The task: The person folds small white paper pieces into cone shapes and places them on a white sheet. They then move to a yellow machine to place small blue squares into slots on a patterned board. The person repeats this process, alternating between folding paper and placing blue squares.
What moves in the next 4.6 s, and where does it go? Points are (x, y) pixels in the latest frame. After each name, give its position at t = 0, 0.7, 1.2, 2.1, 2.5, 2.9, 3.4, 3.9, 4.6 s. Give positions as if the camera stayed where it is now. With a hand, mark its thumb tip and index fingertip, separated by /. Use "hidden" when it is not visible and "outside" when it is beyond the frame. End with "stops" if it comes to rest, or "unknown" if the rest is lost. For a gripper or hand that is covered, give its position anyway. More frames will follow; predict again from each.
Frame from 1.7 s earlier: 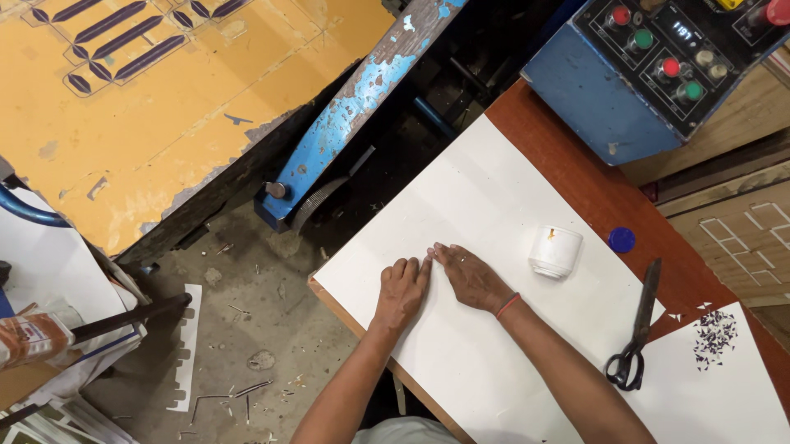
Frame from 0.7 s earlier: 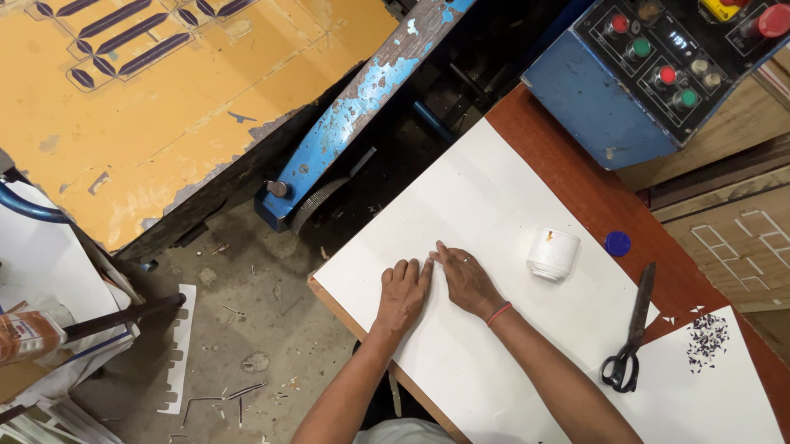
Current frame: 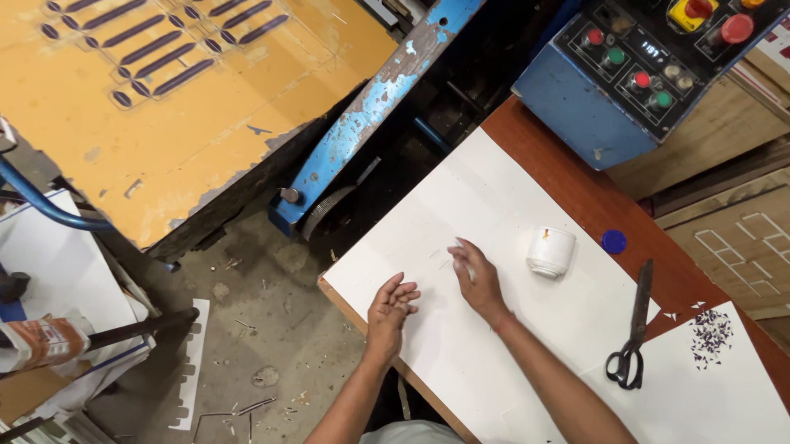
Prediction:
left hand: (406, 306)/(404, 275) (413, 288)/(429, 266) (415, 282)/(429, 258) (459, 391)/(437, 315) outside/(437, 391) outside/(339, 392) outside outside/(362, 401) outside/(400, 404)
right hand: (456, 263)/(458, 240) (449, 264)/(439, 237) (449, 263)/(433, 239) (493, 347)/(508, 320) (468, 403)/(491, 362) (399, 417)/(403, 380) (394, 439)/(380, 419) (409, 441)/(426, 420) (440, 407)/(437, 381)

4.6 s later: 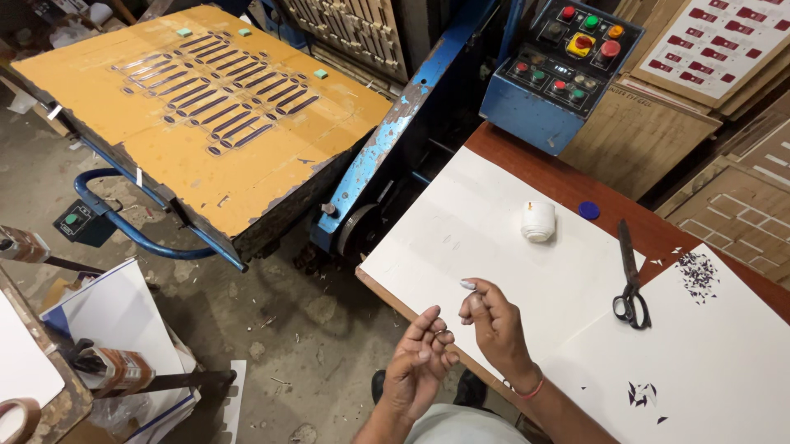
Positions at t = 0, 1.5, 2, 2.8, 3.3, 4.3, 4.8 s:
small white leaf-shaped paper piece: hidden hidden hidden hidden hidden (644, 417) (602, 379)
left hand: (429, 351)/(438, 310) (420, 348)/(451, 327) (434, 379)/(442, 368) (524, 372)/(531, 368) (567, 401)/(567, 397) (512, 377)/(516, 375) (539, 360)/(543, 359)
right hand: (468, 301)/(462, 284) (461, 322)/(451, 306) (469, 334)/(460, 324) (646, 442)/(649, 423) (631, 435)/(631, 414) (634, 414)/(647, 405) (607, 385)/(612, 371)

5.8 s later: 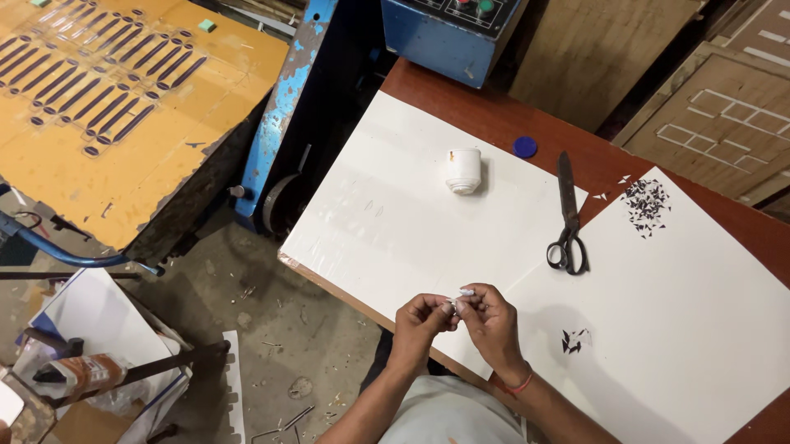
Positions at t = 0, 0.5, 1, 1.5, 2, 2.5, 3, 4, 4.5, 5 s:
small white leaf-shaped paper piece: (453, 305) (437, 286) (410, 219) (394, 219) stops
small white leaf-shaped paper piece: hidden hidden hidden hidden hidden hidden hidden (560, 338) (524, 312) (474, 294)
left hand: (448, 304)/(451, 303) (433, 286)/(437, 288) (391, 263)/(393, 246) (383, 248)/(390, 223) (381, 248)/(387, 224) (358, 305)/(362, 286) (463, 325)/(472, 314) (533, 343)/(537, 326) (506, 318)/(508, 306) (466, 295)/(468, 293)
right hand: (460, 303)/(462, 292) (445, 288)/(447, 275) (413, 228)/(416, 217) (405, 214)/(399, 200) (408, 238)/(397, 218) (410, 249)/(399, 236) (571, 352)/(578, 340) (568, 339)/(577, 329) (540, 308)/(551, 296) (487, 295)/(492, 281)

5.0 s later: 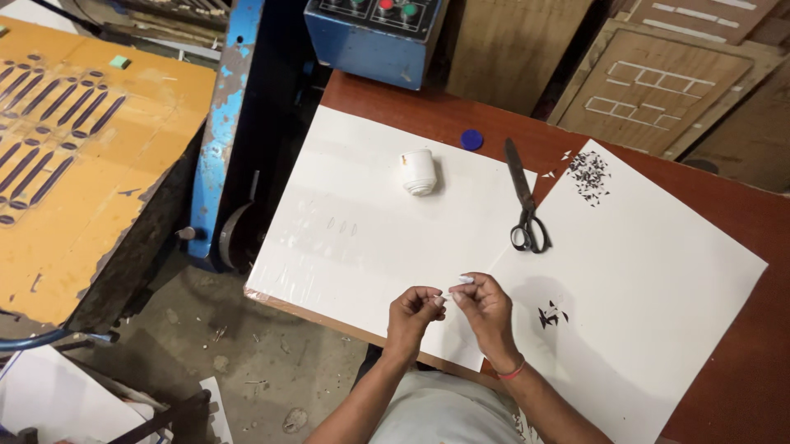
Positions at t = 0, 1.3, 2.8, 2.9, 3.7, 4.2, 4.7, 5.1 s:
small white leaf-shaped paper piece: (446, 295) (431, 299) (362, 229) stops
left hand: (438, 297)/(440, 295) (428, 298)/(430, 297) (360, 263)/(363, 238) (360, 263)/(363, 239) (362, 322)/(365, 302) (441, 328)/(448, 317) (452, 323)/(454, 321) (462, 327)/(461, 324)
right hand: (457, 293)/(461, 279) (443, 297)/(442, 287) (375, 224)/(368, 211) (376, 225)/(368, 211) (399, 268)/(388, 255) (561, 331)/(569, 321) (554, 319)/(556, 304) (554, 317)/(551, 299)

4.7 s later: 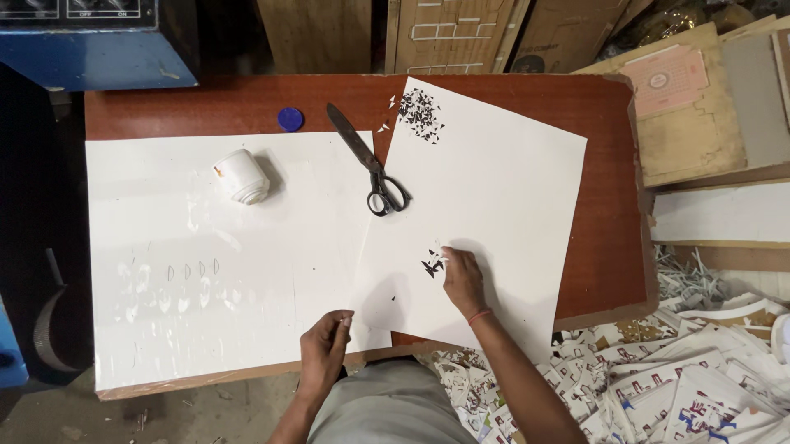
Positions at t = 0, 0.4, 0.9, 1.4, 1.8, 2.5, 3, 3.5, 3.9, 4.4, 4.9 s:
small white leaf-shaped paper piece: hidden (438, 253) (392, 289) (363, 303) (328, 309) (291, 311) (288, 309) (276, 305) (271, 292) (242, 259) (240, 262)
left hand: (348, 319)/(350, 314) (358, 318)/(358, 315) (386, 296)/(384, 280) (348, 297)/(347, 288) (330, 314)/(337, 304) (287, 313)/(293, 310) (285, 310)/(291, 309) (274, 304)/(280, 306) (267, 297)/(270, 295) (246, 300)/(242, 268) (249, 294)/(242, 269)
right hand: (447, 262)/(443, 248) (446, 260)/(437, 246) (405, 284)/(407, 264) (375, 290)/(374, 274) (337, 293)/(334, 278) (301, 305)/(297, 288) (299, 304)/(294, 288) (289, 296)/(282, 282) (279, 284)/(275, 268) (252, 245)/(238, 237) (270, 276)/(245, 258)

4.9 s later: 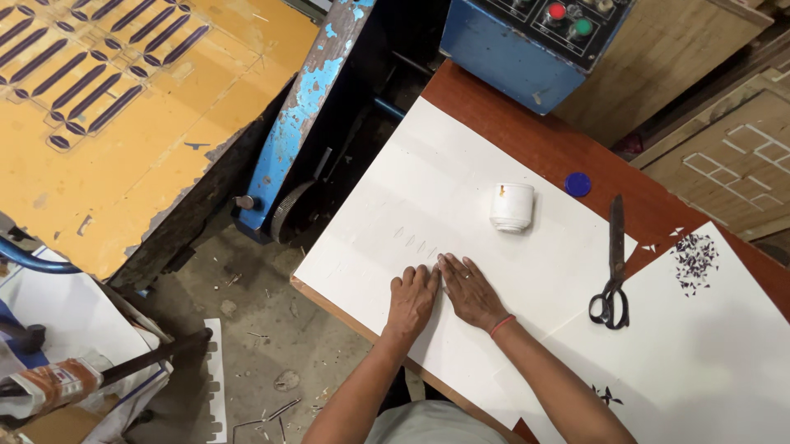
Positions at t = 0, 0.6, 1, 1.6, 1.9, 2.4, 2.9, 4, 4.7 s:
small white leaf-shaped paper piece: hidden hidden hidden (603, 392) (585, 381) hidden hidden (584, 375) (575, 377)
left hand: (425, 290)/(433, 266) (405, 361)/(416, 338) (464, 383)/(481, 366) (538, 404)/(549, 394) (506, 384)/(522, 375) (500, 369)/(507, 357) (538, 364)/(539, 352) (567, 356)/(571, 347) (573, 370)/(575, 356)
right hand: (447, 287)/(441, 260) (458, 302)/(453, 277) (579, 396)/(586, 380) (605, 396)/(619, 382) (590, 372)/(617, 358) (581, 343)/(616, 330) (594, 353)/(617, 343) (598, 380)/(605, 368) (585, 387)/(594, 372)

